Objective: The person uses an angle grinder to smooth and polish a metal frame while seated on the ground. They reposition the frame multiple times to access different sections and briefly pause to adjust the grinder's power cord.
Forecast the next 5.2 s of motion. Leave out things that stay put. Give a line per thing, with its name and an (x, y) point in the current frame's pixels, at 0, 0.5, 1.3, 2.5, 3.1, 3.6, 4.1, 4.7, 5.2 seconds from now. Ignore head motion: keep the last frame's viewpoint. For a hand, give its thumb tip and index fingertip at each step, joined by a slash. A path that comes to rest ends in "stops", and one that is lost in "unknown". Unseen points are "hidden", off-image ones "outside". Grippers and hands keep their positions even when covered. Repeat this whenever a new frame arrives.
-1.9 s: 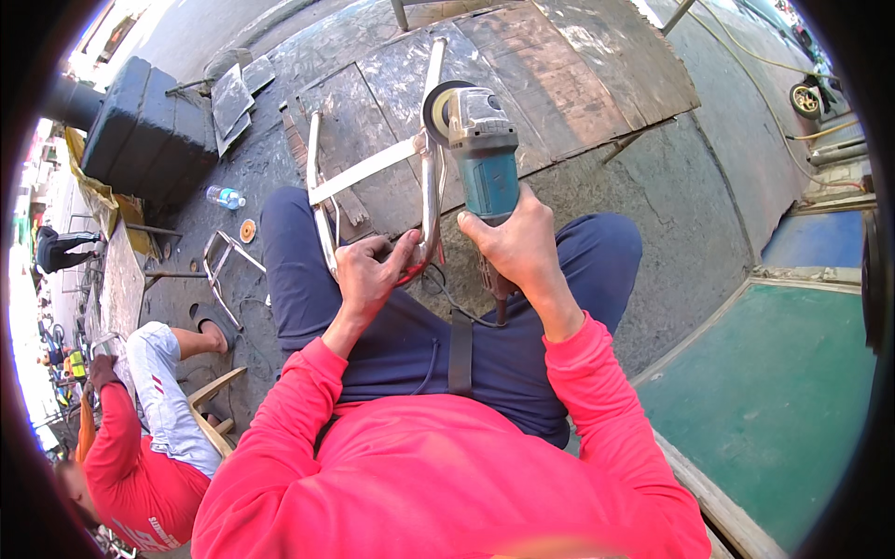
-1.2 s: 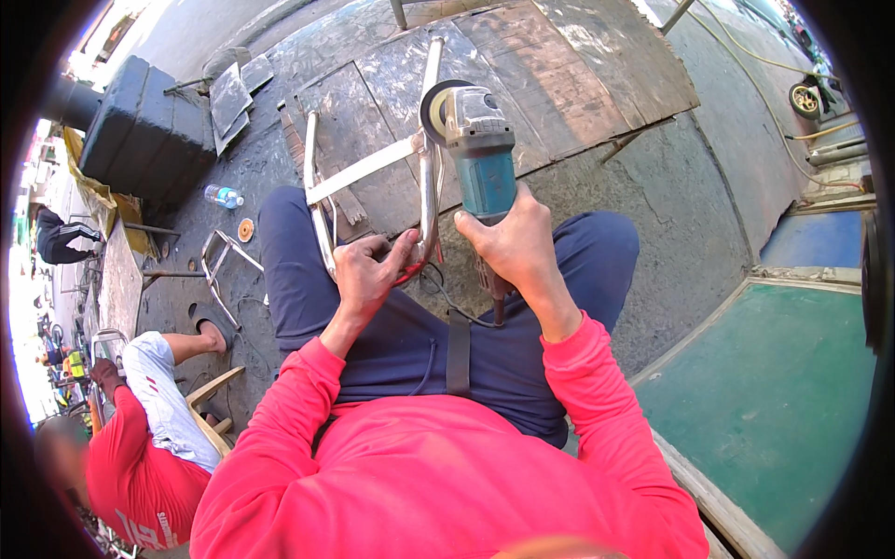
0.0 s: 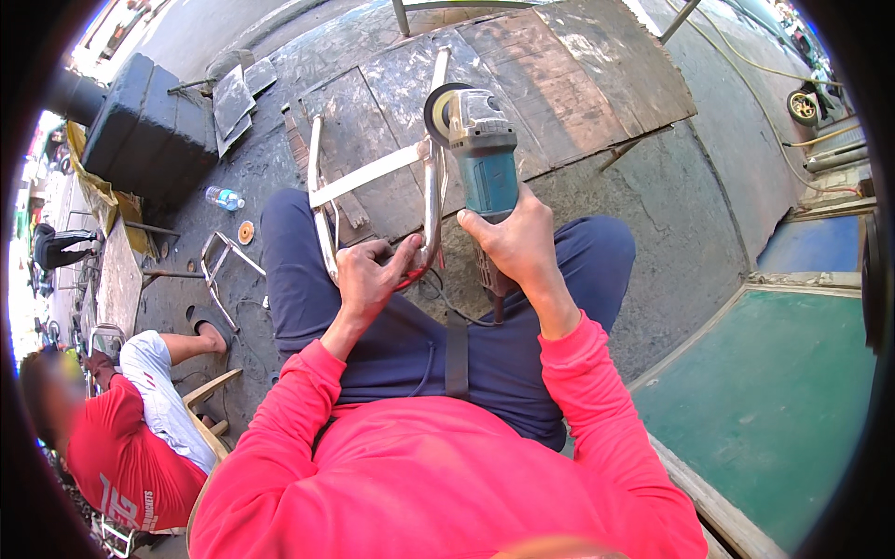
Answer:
teal angle grinder: (488, 170) (485, 172) (487, 175) (494, 169) (490, 174) (455, 179) (454, 181) (452, 175) (440, 173)
U-shaped steel tube frame: (368, 173) (369, 175) (369, 178) (366, 173) (345, 150) (335, 154) stops
left hand: (418, 239)/(392, 262) (419, 243)/(392, 265) (421, 245)/(392, 265) (414, 243)/(382, 266) (359, 218)/(320, 234) (328, 218)/(303, 232) (332, 221)/(311, 232) (336, 222)/(313, 238) (343, 229)/(330, 229)
right hand: (466, 214)/(494, 201) (467, 215)/(496, 202) (469, 218)/(499, 204) (473, 213)/(500, 203) (471, 214)/(494, 208) (449, 221)/(474, 207) (442, 221)/(478, 205) (442, 217)/(477, 200) (434, 215)/(475, 193)

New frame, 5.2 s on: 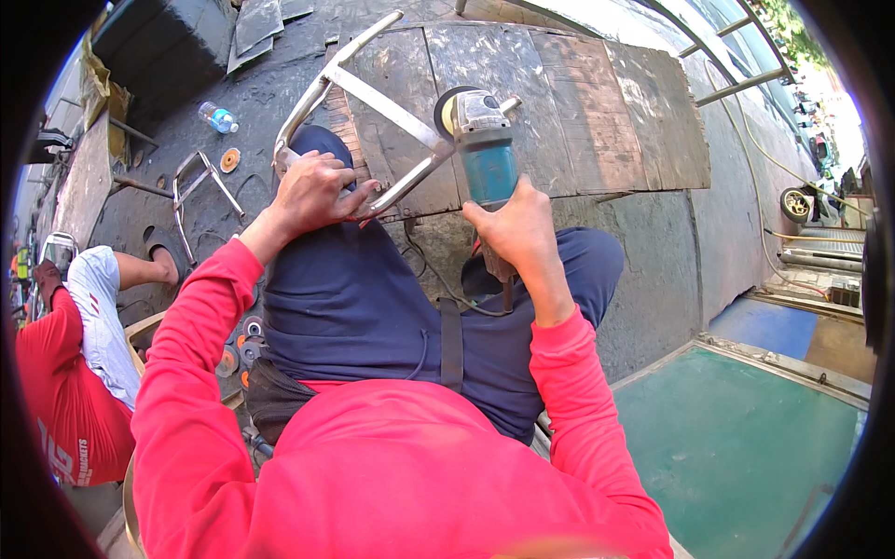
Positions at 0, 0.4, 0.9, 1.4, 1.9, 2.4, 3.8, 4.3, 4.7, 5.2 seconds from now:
teal angle grinder: (488, 165) (493, 169) (488, 167) (509, 174) (503, 178) (507, 173) (488, 165) (502, 176) (488, 173) (505, 180)
left hand: (368, 189)/(351, 183) (369, 188)/(351, 184) (371, 189)/(350, 188) (367, 185)/(353, 182) (369, 181)/(336, 191) (367, 180)/(344, 183) (366, 184)/(336, 194) (368, 187)/(346, 192) stops
right hand: (471, 205)/(511, 195) (476, 210)/(516, 199) (473, 208)/(512, 198) (487, 208)/(509, 201) (482, 214)/(512, 208) (484, 208)/(510, 202) (471, 201)/(502, 195) (483, 215)/(515, 208) (472, 213)/(508, 205) (485, 216)/(515, 210)

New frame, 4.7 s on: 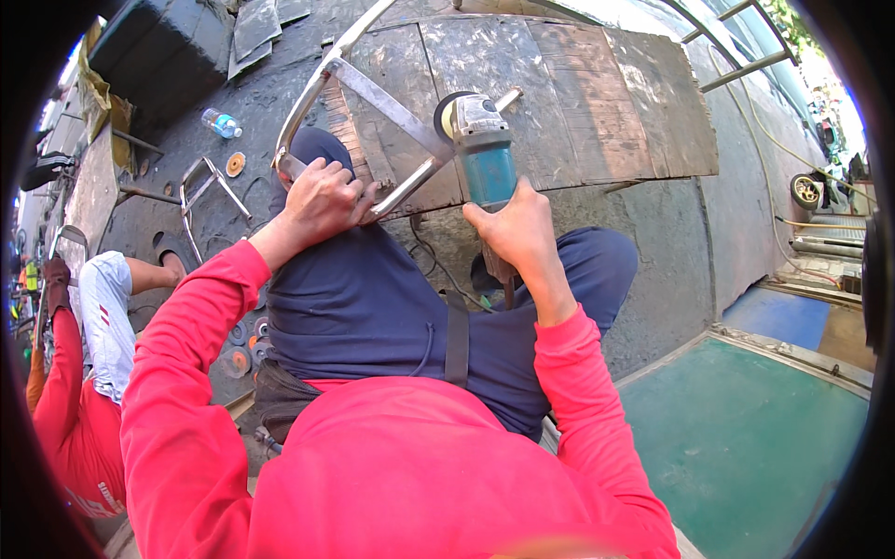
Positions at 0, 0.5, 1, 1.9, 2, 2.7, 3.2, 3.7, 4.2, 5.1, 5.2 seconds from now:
teal angle grinder: (488, 166) (506, 172) (497, 168) (502, 169) (499, 169) (495, 167) (494, 155) (505, 147) (495, 150) (538, 142) (549, 138)
U-shaped steel tube frame: (387, 106) (385, 107) (385, 107) (380, 104) (380, 103) (378, 102) (380, 101) (388, 94) (386, 99) (408, 86) (418, 87)
left hand: (371, 192)/(348, 195) (368, 187)/(347, 195) (367, 187)/(345, 197) (363, 173)/(340, 182) (362, 173)/(341, 180) (358, 164)/(336, 173) (358, 162)/(331, 171) (369, 150)/(346, 162) (365, 159)/(340, 172) (425, 143)/(408, 146) (443, 148)/(428, 153)
right hand: (473, 207)/(510, 198) (486, 210)/(518, 203) (482, 208)/(511, 199) (485, 208)/(514, 201) (482, 209)/(511, 201) (477, 206)/(510, 200) (473, 192)/(505, 188) (482, 181)/(506, 186) (474, 191)/(494, 193) (521, 160)/(526, 163) (531, 154)/(534, 157)

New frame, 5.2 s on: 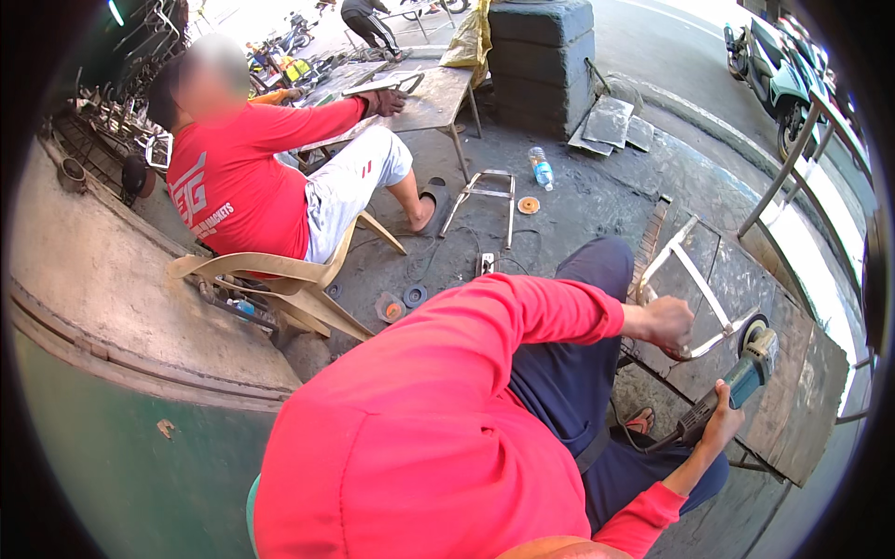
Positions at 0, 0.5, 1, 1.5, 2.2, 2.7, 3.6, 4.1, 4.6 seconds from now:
teal angle grinder: (738, 380) (750, 390) (744, 397) (733, 385) (725, 355) (726, 356) (731, 354) (720, 359) (720, 378)
left hand: (683, 336)/(671, 331) (699, 411)/(695, 397) (675, 441)/(687, 431) (670, 437)/(679, 436) (671, 429)/(663, 423) (677, 424)/(668, 424) (683, 423)/(673, 422) (692, 411)/(684, 414) (685, 418)/(674, 422)
right hand: (723, 382)/(721, 387) (732, 390)/(725, 398) (720, 395)/(734, 395) (709, 386)/(726, 384) (708, 370)/(703, 375) (718, 365)/(705, 371) (731, 362)/(709, 367) (733, 361)/(711, 367) (729, 379)/(705, 380)

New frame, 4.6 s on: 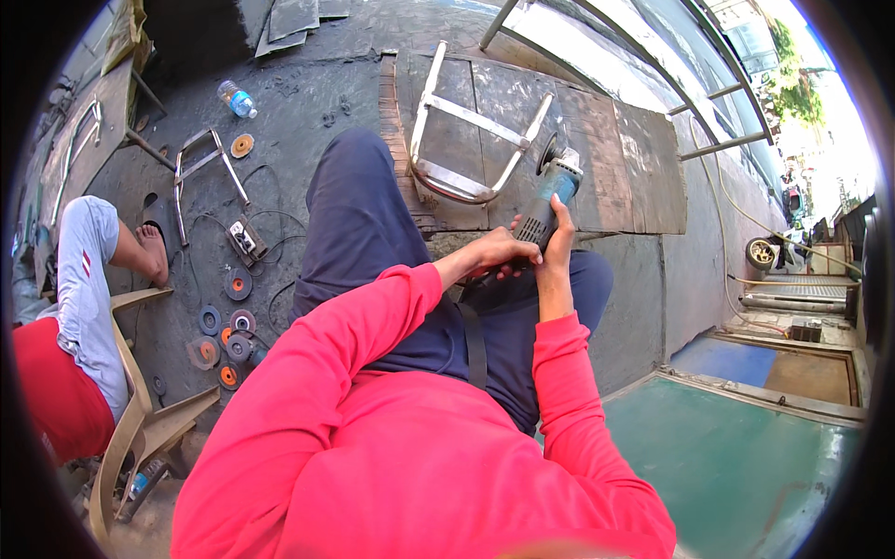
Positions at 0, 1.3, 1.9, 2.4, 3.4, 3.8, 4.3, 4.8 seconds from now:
teal angle grinder: (550, 200) (530, 215) (531, 212) (534, 214) (533, 218) stops
left hand: (540, 257)/(528, 263) (519, 242)/(520, 256) (525, 258)/(490, 247) (528, 268)/(494, 252) (528, 282)/(499, 260) (537, 266)/(518, 210) (527, 264)/(512, 210) (539, 217)/(527, 188)
right hand: (560, 196)/(532, 207) (538, 223)/(528, 230) (570, 224)/(558, 229) (566, 189)/(581, 187) (540, 148)/(565, 145) (548, 151)/(565, 147) (544, 152)/(561, 148) (550, 152)/(557, 156)

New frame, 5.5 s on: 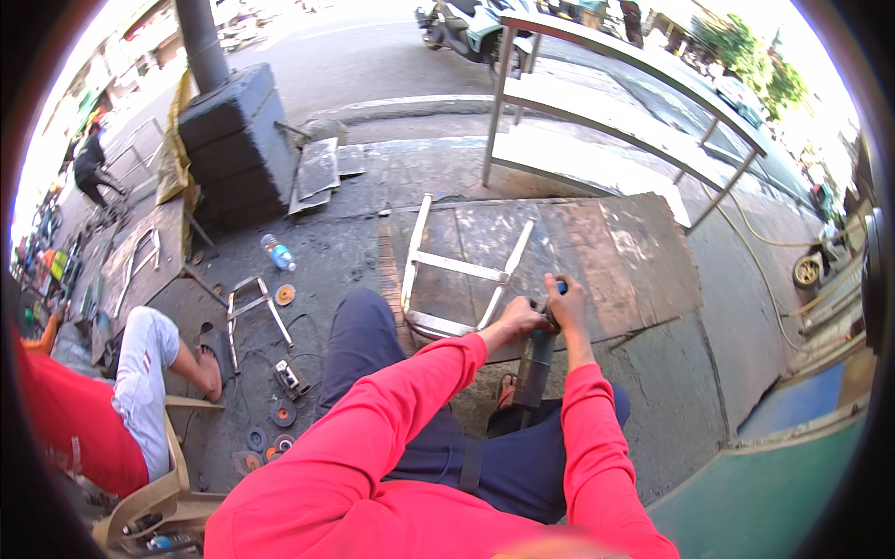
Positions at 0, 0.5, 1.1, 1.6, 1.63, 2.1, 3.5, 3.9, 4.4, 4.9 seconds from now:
left hand: (551, 329)/(535, 316) (540, 317)/(539, 318) (550, 294)/(548, 302) (542, 281)/(544, 299) (541, 281)/(544, 300) (544, 282)/(536, 293) (538, 390)/(509, 383) (539, 389)/(511, 393) stops
right hand: (547, 274)/(555, 280) (553, 269)/(573, 276) (577, 277)/(568, 290) (537, 280)/(544, 277) (539, 280)/(545, 275) (560, 274)/(582, 285) (540, 270)/(548, 264) (520, 284)/(538, 270) (518, 291)/(526, 278) (528, 283)/(539, 270)

